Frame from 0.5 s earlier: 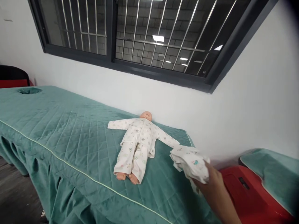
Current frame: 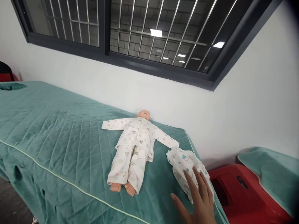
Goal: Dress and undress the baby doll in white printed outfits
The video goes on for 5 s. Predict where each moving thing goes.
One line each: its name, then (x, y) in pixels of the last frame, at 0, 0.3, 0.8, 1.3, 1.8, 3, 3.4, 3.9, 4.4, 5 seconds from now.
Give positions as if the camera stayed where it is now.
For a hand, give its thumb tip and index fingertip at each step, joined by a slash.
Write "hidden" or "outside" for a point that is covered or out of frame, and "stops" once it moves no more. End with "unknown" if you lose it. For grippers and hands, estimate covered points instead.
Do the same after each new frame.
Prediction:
right hand: (175, 189)/(184, 170) (152, 160)/(155, 148) (144, 120)/(145, 118) (143, 121)/(144, 119) (143, 122)/(145, 119) (144, 127)/(145, 124) (144, 129)/(145, 124) (142, 132)/(145, 123) (141, 131)/(145, 123) (142, 130)/(141, 126)

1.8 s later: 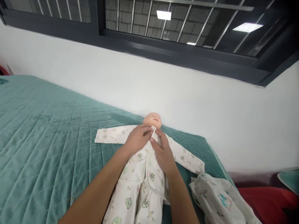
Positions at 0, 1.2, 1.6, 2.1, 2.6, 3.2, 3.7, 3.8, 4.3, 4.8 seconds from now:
white printed baby shirt: (146, 159) (145, 159) (145, 159) (145, 160) (144, 160) (144, 159) (169, 159) (169, 162) (172, 162) (168, 163)
left hand: (151, 132)/(156, 133) (150, 142)/(153, 142) (156, 144)/(151, 148) (148, 155)/(151, 155) (149, 157)/(150, 155) (148, 158)/(148, 155) (137, 127)/(136, 127) (141, 131)/(138, 130) (118, 127)/(120, 123) (127, 128)/(130, 124)
right hand: (152, 138)/(155, 130) (155, 147)/(155, 141) (155, 149)/(156, 140) (152, 156)/(156, 138) (151, 154)/(156, 138) (152, 153)/(150, 145) (175, 144)/(174, 145) (167, 144)/(169, 144) (186, 150)/(186, 146) (175, 147)/(169, 138)

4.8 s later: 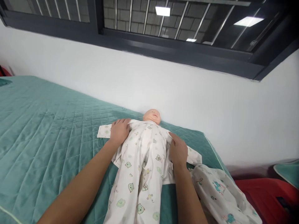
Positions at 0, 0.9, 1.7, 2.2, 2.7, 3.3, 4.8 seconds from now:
baby doll: (145, 146) (137, 144) (144, 147) (148, 147) (145, 147) (147, 144) (143, 140)
white printed baby shirt: (167, 156) (121, 145) (123, 144) (126, 145) (124, 146) (120, 146) (171, 155)
left hand: (128, 124)/(130, 120) (121, 123)/(123, 121) (118, 123)/(122, 120) (116, 126)/(121, 124) (124, 128)/(127, 120) (120, 126)/(122, 121) (171, 141)/(172, 138)
right hand: (174, 141)/(168, 133) (131, 126)/(131, 122) (129, 126)/(131, 123) (133, 124)/(136, 121) (138, 123)/(137, 119) (168, 139)/(167, 132) (184, 142)/(182, 142)

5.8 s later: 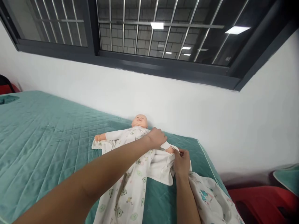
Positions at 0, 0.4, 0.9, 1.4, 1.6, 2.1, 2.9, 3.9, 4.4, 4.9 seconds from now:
white printed baby pants: (124, 187) (124, 187) (124, 187) (124, 187) (124, 187) (124, 187) (128, 169) (124, 184) (121, 189) (121, 192)
left hand: (162, 143)/(162, 140) (158, 139)/(159, 137) (157, 144)/(157, 140) (118, 162)/(115, 149) (124, 157)/(117, 144) (134, 132)/(133, 128) (141, 132)/(139, 128) (133, 149)/(131, 152) (126, 143)/(121, 153) (115, 155)/(110, 166)
right hand: (175, 148)/(177, 150) (176, 148)/(178, 148) (180, 149)/(183, 149) (167, 147)/(167, 143) (161, 146)/(161, 142) (153, 146)/(153, 146) (150, 146)/(152, 146) (141, 152)/(142, 149) (137, 154)/(144, 160) (145, 153)/(153, 163)

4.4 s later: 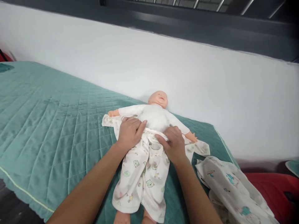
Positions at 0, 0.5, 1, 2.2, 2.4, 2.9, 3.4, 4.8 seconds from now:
white printed baby pants: (145, 169) (144, 170) (143, 171) (145, 171) (145, 168) (143, 175) (141, 182) outside
left hand: (145, 121)/(139, 132) (132, 134)/(126, 145) (133, 148)/(130, 148) (138, 158)/(133, 162) (140, 169)/(133, 160) (135, 172)/(133, 160) outside/(134, 184) unknown
right hand: (157, 134)/(164, 141) (165, 134)/(174, 146) (166, 143)/(172, 158) (158, 157)/(163, 156) (158, 159)/(163, 160) (155, 182)/(158, 178) (150, 205)/(151, 197) unknown

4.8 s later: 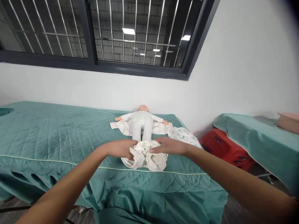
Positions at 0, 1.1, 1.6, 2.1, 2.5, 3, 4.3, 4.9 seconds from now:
baby doll: (143, 120) (143, 120) (143, 120) (143, 120) (143, 120) (142, 119) (98, 114) (98, 114)
white printed baby pants: (144, 156) (147, 158) (149, 139) (136, 119) (122, 146) (122, 146) (122, 146) (126, 146)
right hand: (151, 150)/(151, 151) (170, 121)/(169, 125) (158, 111)/(168, 117) (149, 87)/(150, 98) (140, 123)/(139, 124) (143, 108)/(146, 109) (114, 106)/(118, 111) (139, 116)/(140, 118)

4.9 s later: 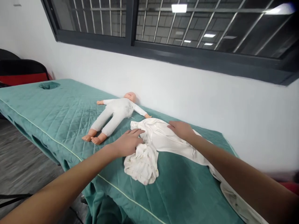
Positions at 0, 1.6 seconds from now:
white printed baby shirt: (166, 137) (61, 168)
white printed baby pants: (142, 163) (34, 164)
left hand: (137, 147)/(144, 144) (25, 162)/(26, 148)
right hand: (169, 125)/(169, 127) outside/(110, 208)

